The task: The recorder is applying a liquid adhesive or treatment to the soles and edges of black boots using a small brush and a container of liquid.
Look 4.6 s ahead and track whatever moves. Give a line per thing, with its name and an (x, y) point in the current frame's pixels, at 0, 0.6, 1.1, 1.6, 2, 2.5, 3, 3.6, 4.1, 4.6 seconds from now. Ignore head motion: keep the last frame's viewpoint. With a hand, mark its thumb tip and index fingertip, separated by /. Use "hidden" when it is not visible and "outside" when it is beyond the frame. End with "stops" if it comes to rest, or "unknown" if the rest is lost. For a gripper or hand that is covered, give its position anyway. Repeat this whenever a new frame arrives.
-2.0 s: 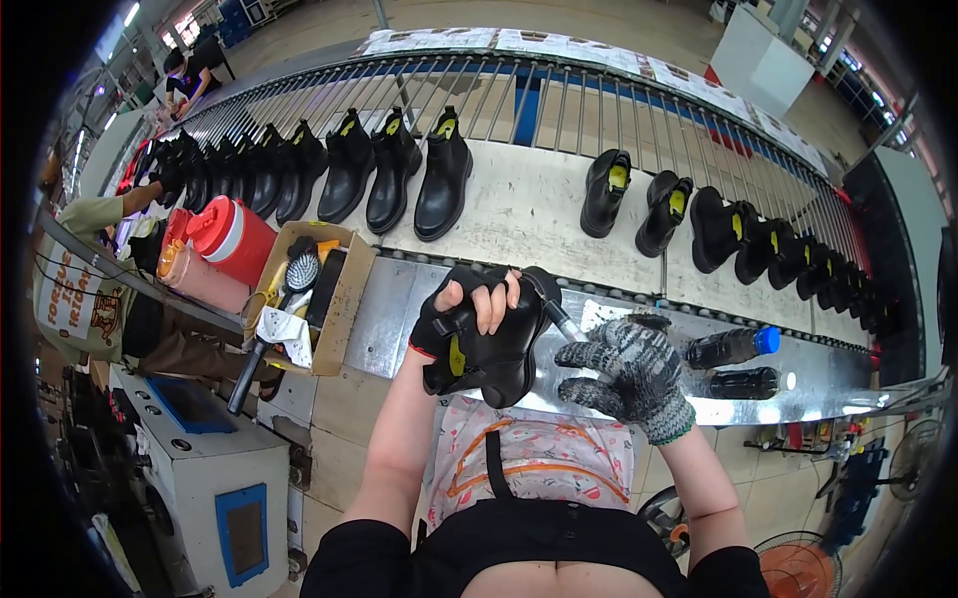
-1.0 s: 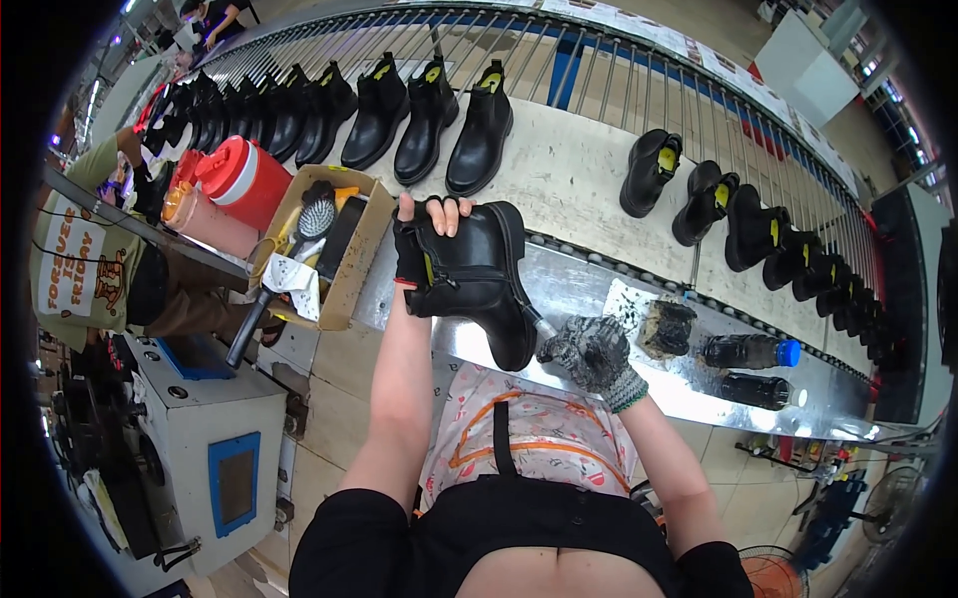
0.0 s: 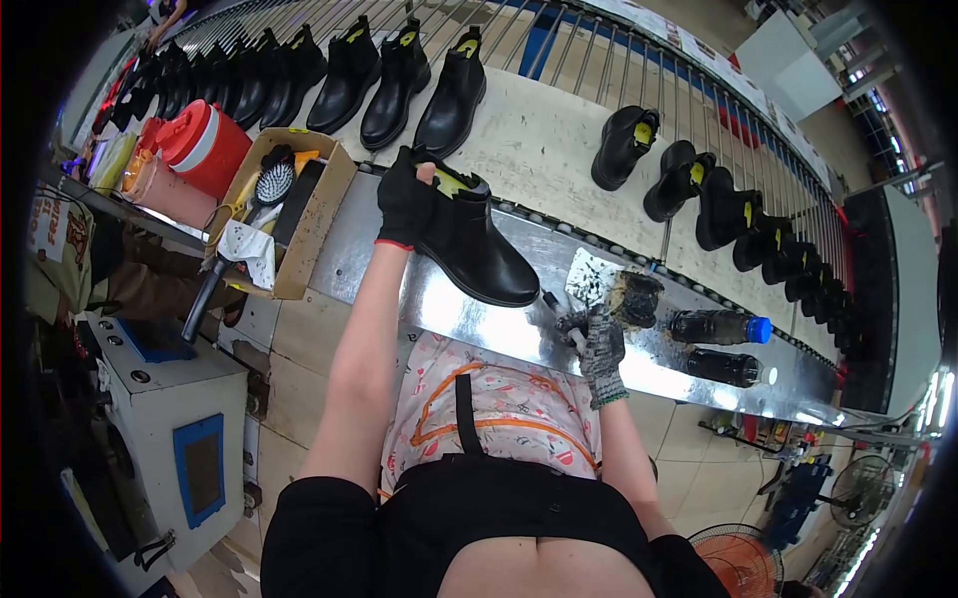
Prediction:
black ankle boot with yellow-green lining: (470, 239) (473, 283) (499, 304) (509, 309) (523, 305) (489, 266) (455, 229) (482, 248) (529, 283) (521, 250)
syringe-style liquid applicator: (566, 320) (574, 315) (568, 323) (573, 363) (590, 380) (647, 342) (615, 360) (606, 315) (632, 271) (632, 247)
left hand: (432, 161)/(412, 150) (451, 271)/(393, 245) (469, 347)/(436, 294) (494, 366)/(482, 326) (505, 339)/(509, 321) (462, 318)/(465, 295) (433, 323)/(408, 270) (440, 329)/(425, 281) (457, 332)/(469, 299) (423, 242)/(426, 204)
right hand: (575, 322)/(569, 320) (589, 315)/(573, 316) (591, 324)/(564, 338) (600, 363)/(574, 379) (608, 411)/(589, 415) (638, 364)/(653, 339) (598, 372)/(628, 350) (603, 341)/(601, 314) (555, 301)/(601, 270) (530, 277)/(576, 249)

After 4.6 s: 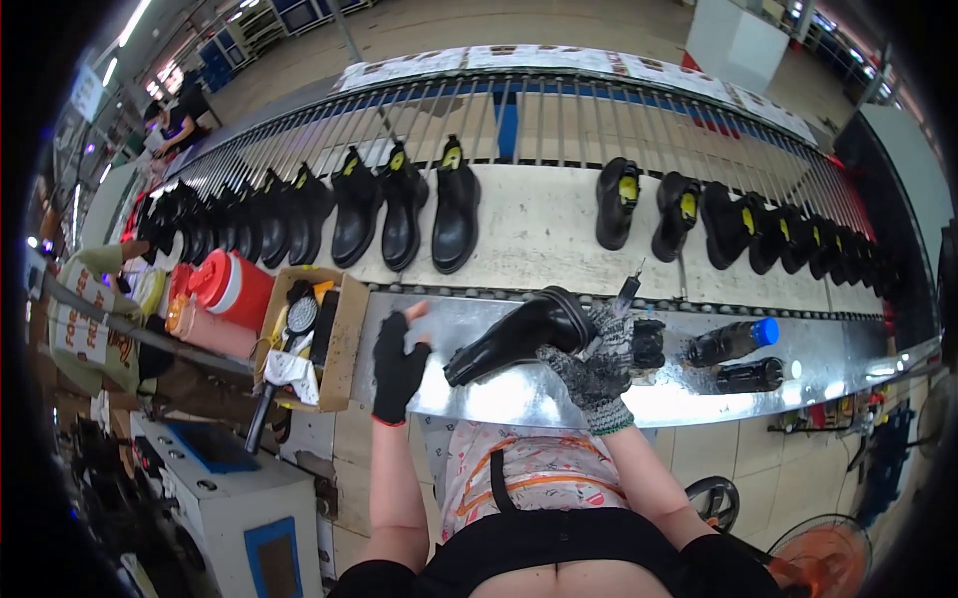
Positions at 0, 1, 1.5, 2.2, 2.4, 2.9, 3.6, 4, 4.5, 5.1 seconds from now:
black ankle boot with yellow-green lining: (524, 332) (497, 306) (474, 313) (481, 288) (484, 285) (484, 285) (486, 288) (464, 309) (488, 288) (474, 287)
syringe-style liquid applicator: (624, 299) (566, 267) (551, 244) (535, 236) (536, 234) (529, 236) (526, 235) (530, 226) (545, 214) (642, 392)
left hand: (439, 344)/(433, 311) (509, 323)/(490, 278) (565, 392)/(547, 354) (486, 302)/(462, 254) (485, 299)/(466, 247) (485, 305)/(462, 248) (489, 310)/(470, 257) (568, 362)/(556, 299) (501, 346)/(466, 292) (482, 322)/(430, 279)
right hand: (538, 354)/(574, 317) (504, 337)/(528, 304) (516, 305)/(532, 278) (498, 300)/(513, 265) (499, 300)/(516, 264) (490, 303)/(509, 268) (491, 301)/(509, 265) (497, 299)/(504, 275) (494, 287)/(525, 249) (628, 401)/(647, 376)

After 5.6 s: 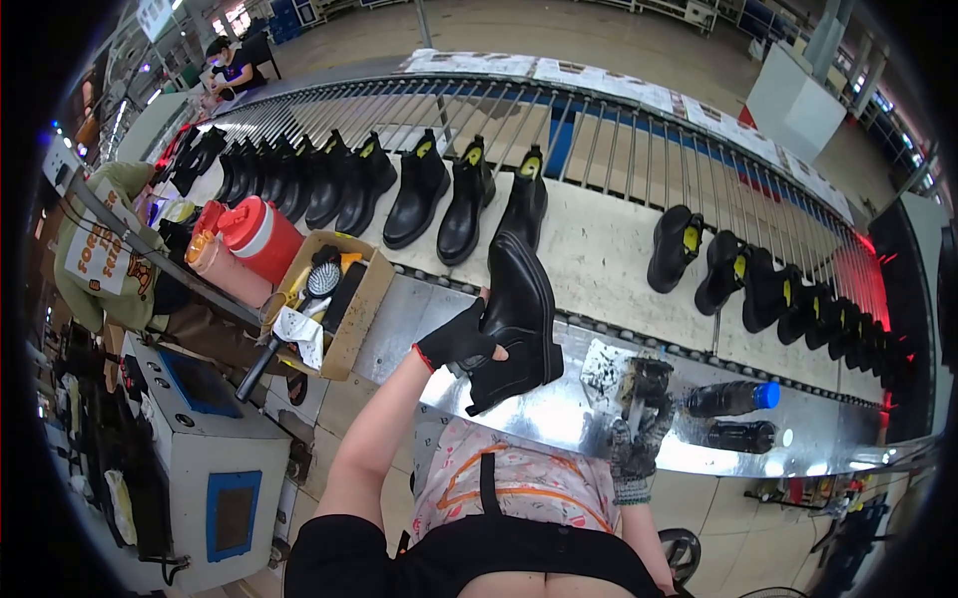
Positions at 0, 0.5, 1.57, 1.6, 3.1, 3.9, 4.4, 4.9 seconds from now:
black ankle boot with yellow-green lining: (516, 321) (500, 344) (494, 349) (494, 349) (491, 348) (484, 345) (489, 344) (504, 338)
syringe-style liquid applicator: (635, 414) (641, 428) (626, 419) (627, 420) (666, 394) (662, 393) (659, 434) (666, 424)
left hand: (504, 355)/(483, 290) (480, 358)/(463, 283) (471, 280)/(467, 264) (473, 279)/(469, 264) (469, 292)/(463, 264) (582, 395)/(594, 348) (457, 349)/(439, 343) (471, 343)/(457, 333)
right hand: (623, 419)/(659, 395) (619, 431)/(643, 418) (607, 424)/(619, 403) (609, 426)/(622, 405) (651, 401)/(676, 379) (642, 406)/(661, 387) (636, 441)/(647, 433) (646, 425)/(655, 422)

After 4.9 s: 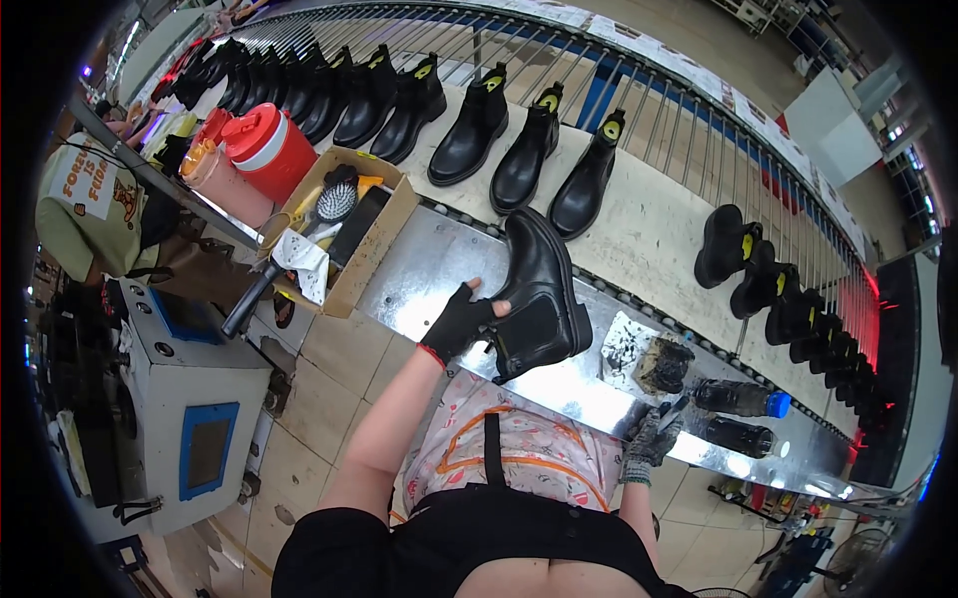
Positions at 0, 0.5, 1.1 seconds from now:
black ankle boot with yellow-green lining: (534, 299) (580, 304) (587, 313)
syringe-style liquid applicator: (672, 413) (664, 414) (652, 399)
left hand: (502, 301)/(482, 285) (542, 360)/(549, 299) (545, 366)/(539, 300)
right hand: (654, 410)/(662, 408) (648, 410)/(657, 406) (636, 397)/(653, 394)

